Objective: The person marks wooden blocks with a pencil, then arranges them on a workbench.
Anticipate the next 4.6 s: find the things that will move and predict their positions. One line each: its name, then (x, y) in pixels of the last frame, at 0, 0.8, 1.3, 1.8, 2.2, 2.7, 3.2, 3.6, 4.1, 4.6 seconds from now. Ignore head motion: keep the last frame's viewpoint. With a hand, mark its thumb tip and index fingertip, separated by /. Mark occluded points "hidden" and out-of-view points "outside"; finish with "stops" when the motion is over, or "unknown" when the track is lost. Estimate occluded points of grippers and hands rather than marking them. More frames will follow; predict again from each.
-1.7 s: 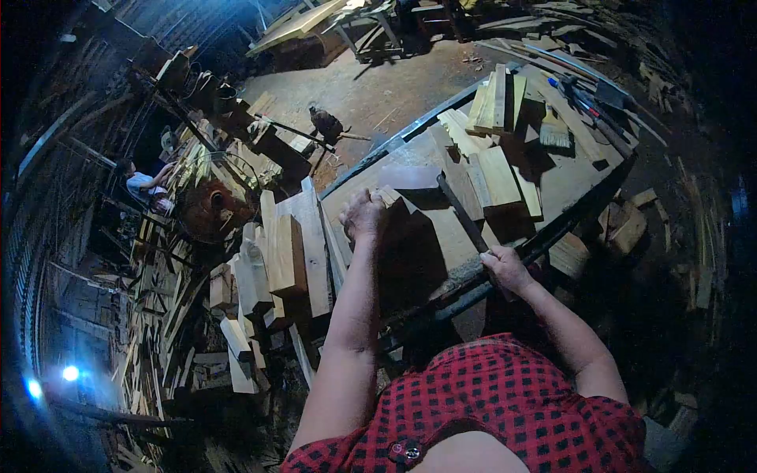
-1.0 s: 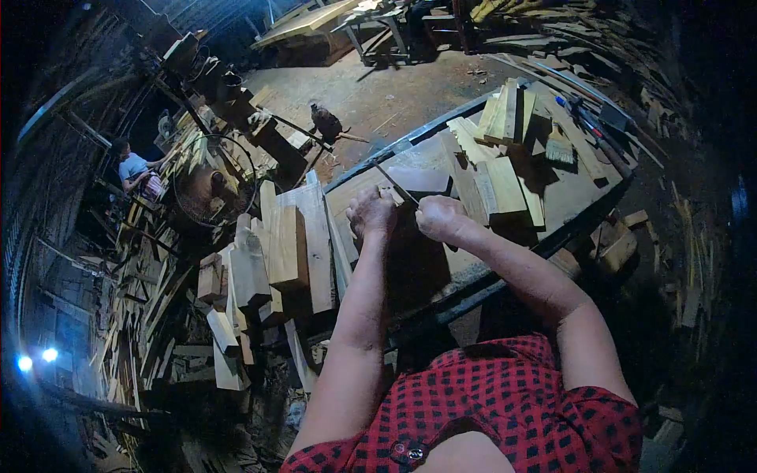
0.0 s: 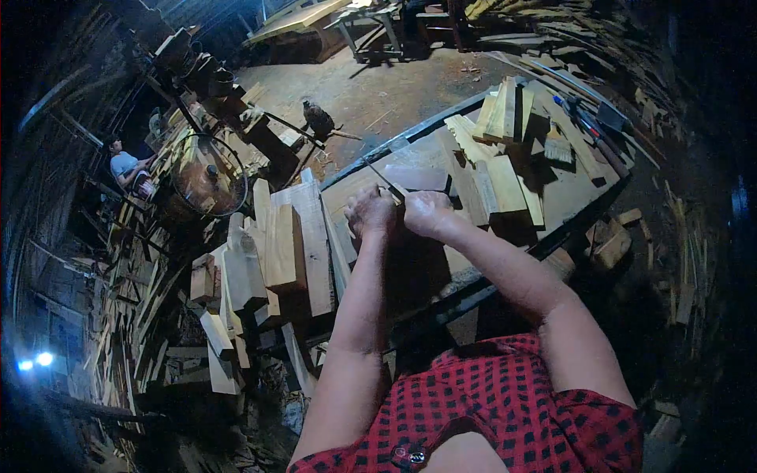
long flat metal file: (392, 184) (414, 205) (394, 186) (384, 181) (409, 208) (383, 186) (410, 207) (386, 185) (376, 181) (395, 195)
right hand: (414, 208)/(416, 211) (447, 238)/(451, 237) (424, 216)/(426, 219) (402, 201)/(408, 204) (446, 245)/(458, 245) (412, 206)/(422, 209) (451, 242)/(455, 239) (413, 210)/(416, 208) (406, 201)/(412, 204) (426, 223)/(436, 223)

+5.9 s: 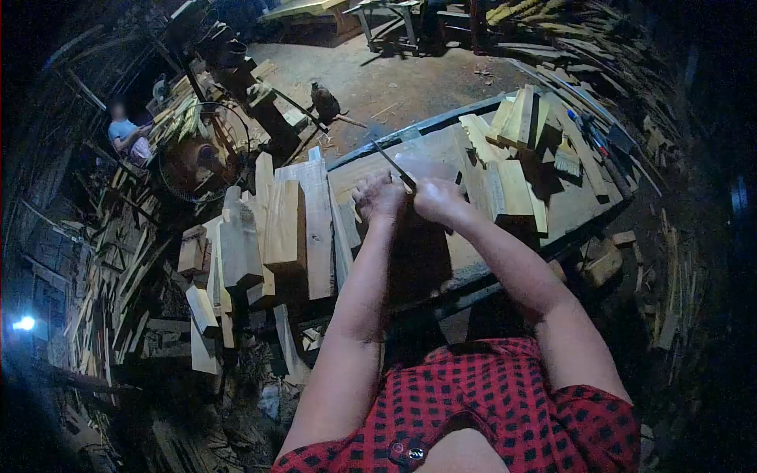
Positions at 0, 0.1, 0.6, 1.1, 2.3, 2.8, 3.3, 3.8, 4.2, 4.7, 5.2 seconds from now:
long flat metal file: (396, 167) (397, 166) (402, 171) (420, 187) (417, 179) (459, 217) (479, 205) (451, 177) (410, 176) (413, 185) (391, 167)
right hand: (422, 197)/(426, 199) (417, 187)/(421, 187) (426, 200)/(428, 203) (452, 225)/(454, 227) (447, 216)/(449, 218) (496, 256)/(498, 259) (487, 250)/(488, 254) (475, 226)/(474, 232) (432, 206)/(442, 209) (442, 222)/(451, 223) (415, 190)/(421, 195)

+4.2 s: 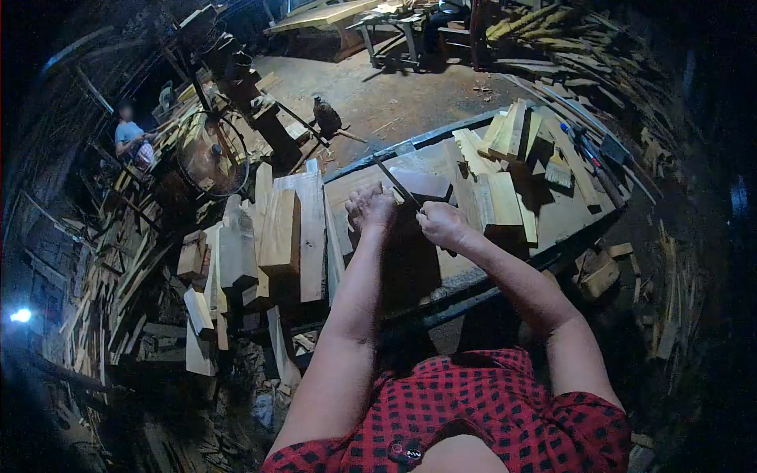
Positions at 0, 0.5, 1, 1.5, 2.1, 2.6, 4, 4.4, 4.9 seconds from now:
long flat metal file: (400, 187) (402, 195) (382, 178) (390, 184) (388, 185) (406, 202) (385, 177) (413, 203) (423, 210)
right hand: (420, 215)/(430, 219) (429, 231)/(438, 231) (405, 201)/(411, 205) (415, 210)/(424, 211) (418, 213)/(424, 214) (438, 239)/(446, 234) (411, 210)/(415, 212) (441, 243)/(444, 244) (450, 257)/(453, 258)

